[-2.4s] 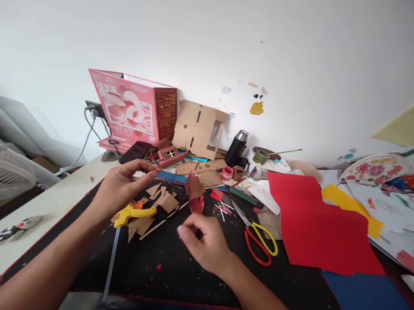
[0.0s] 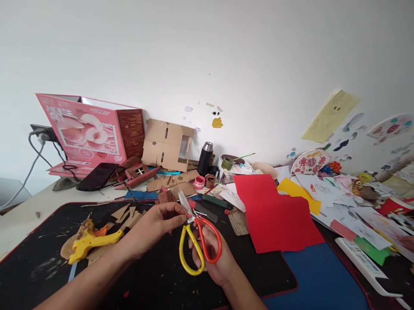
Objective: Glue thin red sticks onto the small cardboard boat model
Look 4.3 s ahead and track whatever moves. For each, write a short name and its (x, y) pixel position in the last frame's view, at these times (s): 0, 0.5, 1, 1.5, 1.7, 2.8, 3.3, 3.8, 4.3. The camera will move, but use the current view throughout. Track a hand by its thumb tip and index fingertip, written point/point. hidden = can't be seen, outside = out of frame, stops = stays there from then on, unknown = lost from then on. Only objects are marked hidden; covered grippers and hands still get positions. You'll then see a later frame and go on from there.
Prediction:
red and yellow scissors: (197, 234) (196, 236) (195, 240) (196, 240) (191, 244) (187, 245) (182, 244) (183, 244) (190, 249)
thin red stick: (188, 214) (180, 204) (178, 200) (182, 198) (182, 200) (181, 198) hidden hidden hidden
left hand: (193, 217)/(188, 221) (181, 205)/(175, 212) (178, 201)/(172, 207) (179, 201)/(173, 208) (179, 203)/(173, 211) (171, 204)/(173, 207) (168, 204)/(169, 207) (168, 203)/(168, 206) (172, 207)/(171, 211)
right hand: (203, 226)/(192, 231) (197, 230)/(181, 225) (197, 240)/(180, 227) (188, 233)/(178, 230) (181, 234)/(174, 233) (170, 239)/(170, 237) (166, 237)/(166, 239) (164, 237)/(165, 239) (168, 239)/(171, 241)

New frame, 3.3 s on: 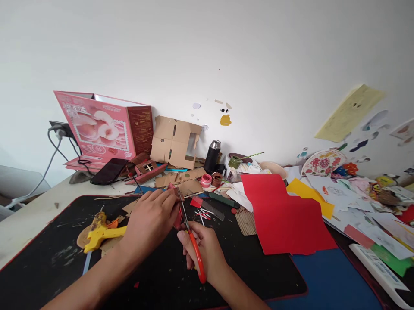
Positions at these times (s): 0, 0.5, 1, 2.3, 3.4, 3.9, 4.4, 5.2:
red and yellow scissors: (192, 241) (194, 241) (202, 246) (225, 224) (230, 229) stops
thin red stick: hidden hidden hidden (179, 213) (170, 204) (183, 220) (186, 227) (185, 232)
left hand: (177, 200)/(177, 203) (176, 199)/(176, 202) (181, 203)/(179, 207) (182, 218)/(181, 212) (175, 211)/(171, 205) (186, 223)/(180, 220) (187, 231)/(182, 226) (184, 237)/(178, 248)
right hand: (175, 233)/(174, 234) (173, 232)/(173, 233) (177, 234)/(178, 236) (223, 226)/(225, 216) (203, 216)/(202, 221) (187, 216)/(186, 220) (190, 217)/(192, 222) (190, 223)/(192, 229)

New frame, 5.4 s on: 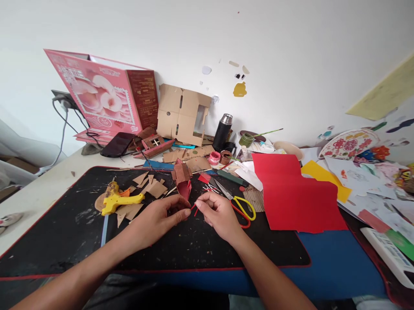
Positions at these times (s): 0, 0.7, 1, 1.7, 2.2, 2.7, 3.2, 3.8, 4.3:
yellow hot glue gun: (116, 200) (116, 200) (116, 200) (116, 200) (116, 200) (116, 200) (105, 198) (104, 182) (127, 148)
thin red stick: (193, 207) (174, 195) (150, 175) (132, 171) (126, 164) (125, 164) (98, 165) (44, 171) (136, 223)
left hand: (194, 210)/(191, 211) (177, 199)/(171, 207) (153, 180)/(149, 188) (139, 175)/(133, 183) (136, 171)/(130, 181) (133, 170)/(128, 178) (104, 169)/(106, 176) (56, 176)/(57, 182) (131, 225)/(136, 230)
right hand: (195, 201)/(196, 205) (219, 190)/(219, 194) (240, 191)/(240, 195) (227, 193)/(226, 199) (232, 191)/(231, 198) (198, 198)/(200, 204) (124, 210)/(133, 195) (122, 189)/(129, 190) (147, 154)/(145, 168)

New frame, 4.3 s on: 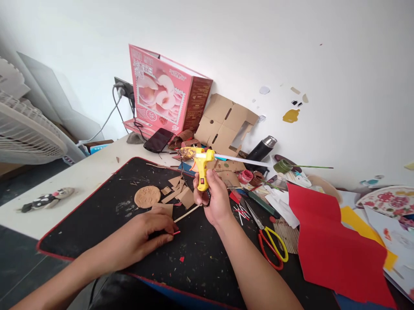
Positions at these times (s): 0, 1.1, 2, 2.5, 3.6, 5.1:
yellow hot glue gun: (201, 161) (253, 180) (254, 181) (250, 184) stops
thin red stick: (177, 232) hidden (211, 164) (212, 164) (214, 167) (216, 167)
left hand: (172, 234)/(175, 240) (182, 204)/(182, 204) (219, 170)/(209, 172) (218, 169)/(208, 175) (220, 172)/(208, 177) (224, 173)/(210, 177)
right hand: (209, 167)/(196, 178) (238, 180)/(225, 182) (248, 179)/(227, 180) (240, 183)/(222, 190) (235, 185)/(221, 196) (235, 185)/(223, 197)

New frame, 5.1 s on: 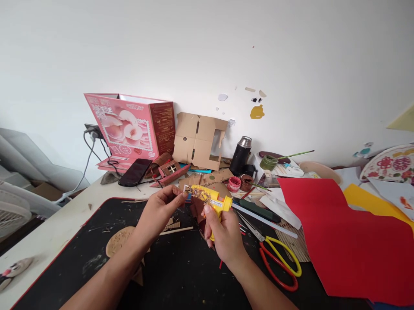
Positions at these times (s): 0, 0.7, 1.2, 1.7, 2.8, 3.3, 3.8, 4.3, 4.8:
yellow hot glue gun: (213, 201) (213, 201) (213, 200) (207, 207) (112, 229) (98, 247) (118, 244) (142, 241) (174, 237)
thin red stick: (185, 188) (184, 188) (184, 187) (149, 170) (89, 216) (101, 215) (176, 208) (203, 206) (207, 201)
left hand: (192, 192)/(182, 200) (189, 192)/(181, 200) (191, 192)/(181, 200) (157, 173)/(153, 182) (84, 226)/(100, 234) (101, 223)/(111, 236) (167, 215)/(170, 213) (197, 207)/(197, 205) (200, 204)/(203, 200)
right hand: (206, 203)/(202, 219) (205, 204)/(202, 219) (206, 203)/(203, 219) (200, 211)/(192, 220) (142, 228)/(147, 222) (135, 233)/(139, 229) (186, 209)/(185, 213) (208, 210)/(206, 203) (208, 208)/(207, 203)

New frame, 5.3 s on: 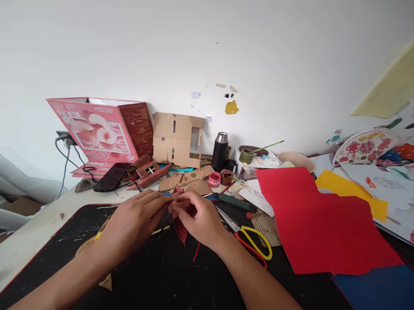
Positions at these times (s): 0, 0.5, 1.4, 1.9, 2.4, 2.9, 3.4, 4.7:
thin red stick: (175, 200) (177, 204) (175, 201) (178, 202) (180, 203) (185, 198) (184, 199) (181, 208)
small red cardboard boat: (180, 224) (180, 224) (180, 224) (180, 224) (180, 224) (180, 224) (181, 215) (175, 211)
left hand: (168, 206)/(173, 204) (171, 209)/(177, 203) (173, 203)/(173, 204) (183, 211)/(180, 215) (183, 214)/(182, 213) (180, 215)/(181, 190) (178, 214)/(182, 191) (175, 208)/(178, 192)
right hand: (175, 208)/(174, 202) (177, 207)/(177, 205) (178, 202)/(180, 203) (176, 203)/(179, 204) (175, 204)/(181, 204) (186, 194)/(188, 196) (185, 195)/(188, 196) (178, 203)/(184, 205)

